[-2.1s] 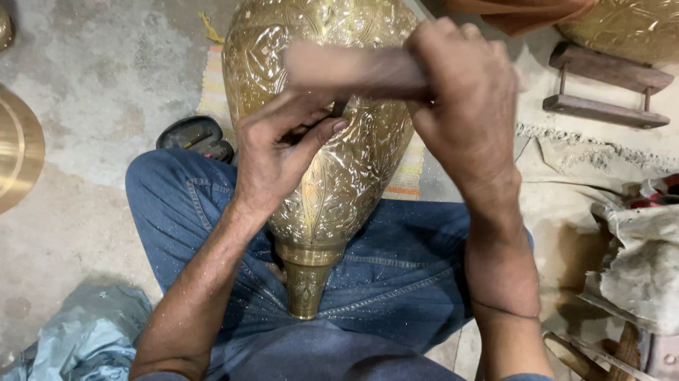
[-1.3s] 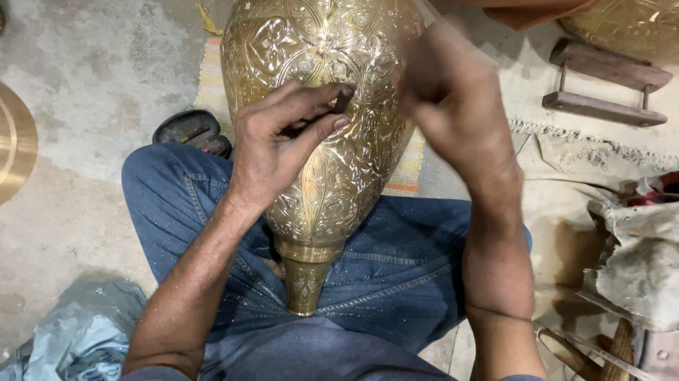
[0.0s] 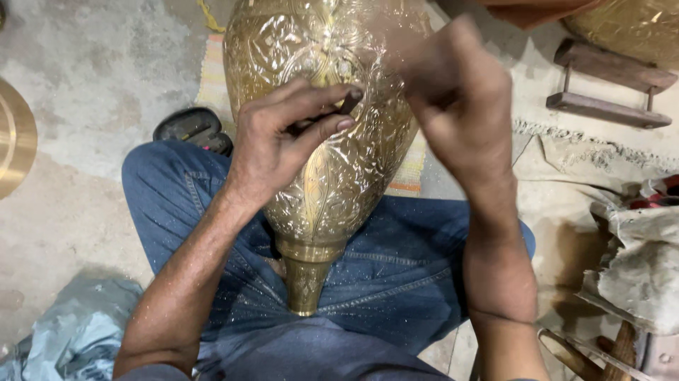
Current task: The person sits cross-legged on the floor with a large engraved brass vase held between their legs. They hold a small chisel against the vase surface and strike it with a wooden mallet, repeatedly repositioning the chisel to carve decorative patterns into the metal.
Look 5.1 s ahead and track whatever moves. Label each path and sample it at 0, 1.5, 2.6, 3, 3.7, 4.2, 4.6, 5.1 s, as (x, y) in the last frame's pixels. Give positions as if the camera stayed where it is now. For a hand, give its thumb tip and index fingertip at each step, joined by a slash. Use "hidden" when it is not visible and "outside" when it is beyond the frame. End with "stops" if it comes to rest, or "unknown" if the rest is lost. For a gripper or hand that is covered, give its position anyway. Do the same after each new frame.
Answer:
large engraved brass vase: (321, 132) (321, 132) (321, 132) (336, 125) (329, 119) stops
small metal chisel: (348, 105) (352, 124) (254, 65) (228, 49) (349, 105) (344, 118) (344, 108) (347, 112)
wooden bar mallet: (424, 61) (440, 119) (496, 88) (476, 71) (479, 40) (418, 80) (440, 77) (420, 91)
left hand: (342, 125)/(343, 102) (356, 143)/(364, 114) (168, 45)/(153, 27) (230, 44)/(240, 49) (344, 121)/(344, 97) (340, 130)/(339, 109) stops
right hand: (413, 79)/(428, 63) (457, 122)/(456, 109) (450, 95)/(466, 88) (453, 69)/(450, 64) (453, 47)/(493, 22) (415, 88)/(434, 51) (450, 84)/(464, 51) (435, 91)/(454, 73)

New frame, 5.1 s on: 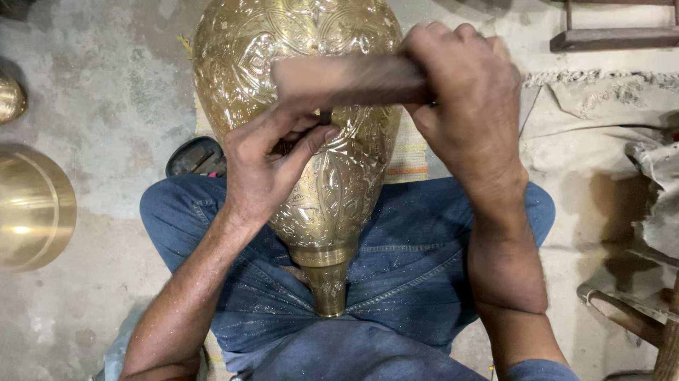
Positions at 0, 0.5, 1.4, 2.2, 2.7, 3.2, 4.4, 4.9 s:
wooden bar mallet: (387, 80) (394, 68) (401, 60) (397, 82) (393, 66) (404, 45) (428, 47) (384, 68)
right hand: (405, 76)/(414, 54) (399, 77)/(415, 55) (395, 88)/(419, 57) (411, 78)/(418, 63) (399, 81)/(413, 52) (403, 78)/(421, 66) (395, 62)/(424, 59) (397, 71)/(409, 43)

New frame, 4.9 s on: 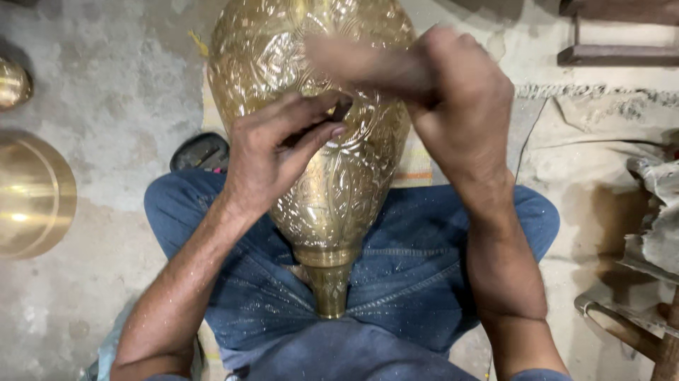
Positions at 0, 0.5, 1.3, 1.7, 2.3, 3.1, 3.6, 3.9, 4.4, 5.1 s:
small metal chisel: (341, 110) (342, 109) (344, 112) (345, 113) (348, 114) (352, 116) (354, 117) (294, 82) (325, 99) (321, 100)
wooden bar mallet: (398, 72) (406, 70) (410, 104) (456, 69) (429, 89) (407, 104) (441, 87) (433, 47) (403, 40) (419, 29)
left hand: (337, 131)/(335, 106) (334, 134)/(333, 106) (335, 134)/(335, 112) (340, 134)/(345, 101) (336, 140)/(338, 113) (338, 137)/(345, 113) (338, 139)/(342, 115) (316, 108)/(310, 90) (326, 124)/(320, 91) (324, 123)/(314, 92)
right hand: (410, 75)/(424, 48) (394, 82)/(414, 52) (423, 106)/(428, 98) (410, 102)/(425, 97) (424, 97)/(463, 66) (424, 88)/(430, 88) (429, 100)/(428, 99) (443, 75)/(457, 59) (413, 46)/(418, 15) (386, 61)/(394, 4)

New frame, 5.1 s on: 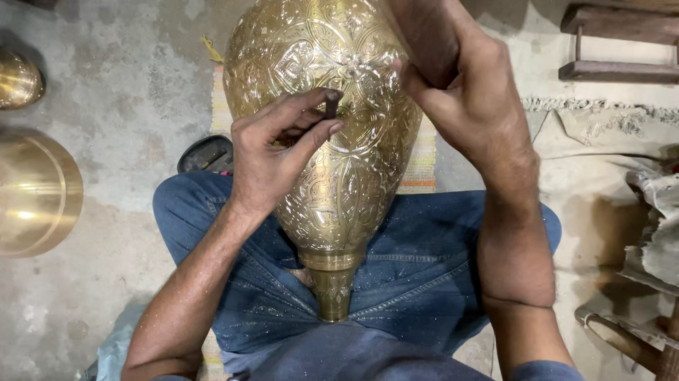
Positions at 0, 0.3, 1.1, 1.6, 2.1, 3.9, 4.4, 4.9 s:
small metal chisel: (331, 107) (330, 117) (331, 108) (331, 116) (335, 112) (322, 95) (316, 88) (316, 83)
wooden bar mallet: (430, 42) (407, 78) (401, 77) (397, 83) (388, 74) hidden (376, 5) outside
left hand: (334, 129)/(325, 99) (333, 131)/(324, 109) (333, 128)/(327, 109) (332, 130)/(329, 110) (333, 135)/(333, 107) (332, 110)/(317, 84) (324, 107)/(308, 78) (325, 103)/(310, 77)
right hand: (397, 71)/(407, 18) (415, 76)/(424, 54) (400, 85)/(398, 65) (405, 78)/(408, 50) (414, 75)/(413, 61) unknown

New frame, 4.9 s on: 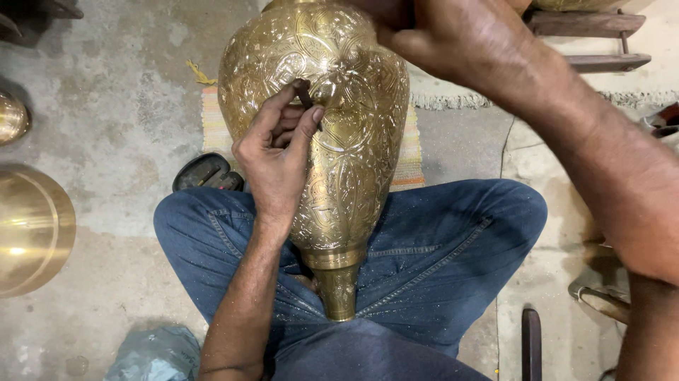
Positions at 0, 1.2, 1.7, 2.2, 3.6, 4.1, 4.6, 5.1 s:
small metal chisel: (304, 95) (308, 100) (310, 103) (309, 101) (308, 104) (308, 103) (312, 111) (310, 112)
wooden bar mallet: (393, 11) hidden (365, 23) hidden hidden (370, 34) (392, 65) (386, 61)
left hand: (314, 113)/(298, 90) (317, 117)/(302, 99) (318, 118)/(302, 99) (317, 116)/(302, 98) (317, 121)/(302, 100) (316, 120)/(301, 99) (318, 123)/(305, 102) (317, 125)/(304, 106)

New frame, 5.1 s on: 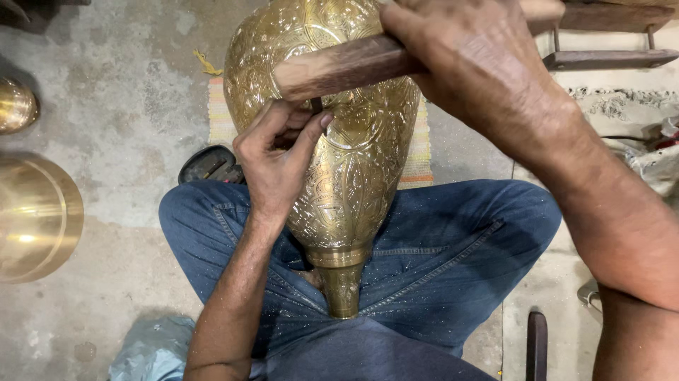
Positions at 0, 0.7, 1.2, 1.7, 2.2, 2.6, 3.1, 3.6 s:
wooden bar mallet: (398, 54) (394, 53) (408, 38) (400, 28) (391, 18) (395, 43) (405, 49) (393, 47)
left hand: (325, 119)/(312, 100) (325, 118)/(311, 99) (321, 114)/(303, 88) (323, 117)/(304, 91) (325, 118)/(309, 98) (320, 114)/(303, 87) (323, 115)/(310, 97) (327, 116)/(311, 102)
right hand: (403, 56)/(400, 28) (410, 51)/(412, 31) (403, 39)/(410, 17) unknown

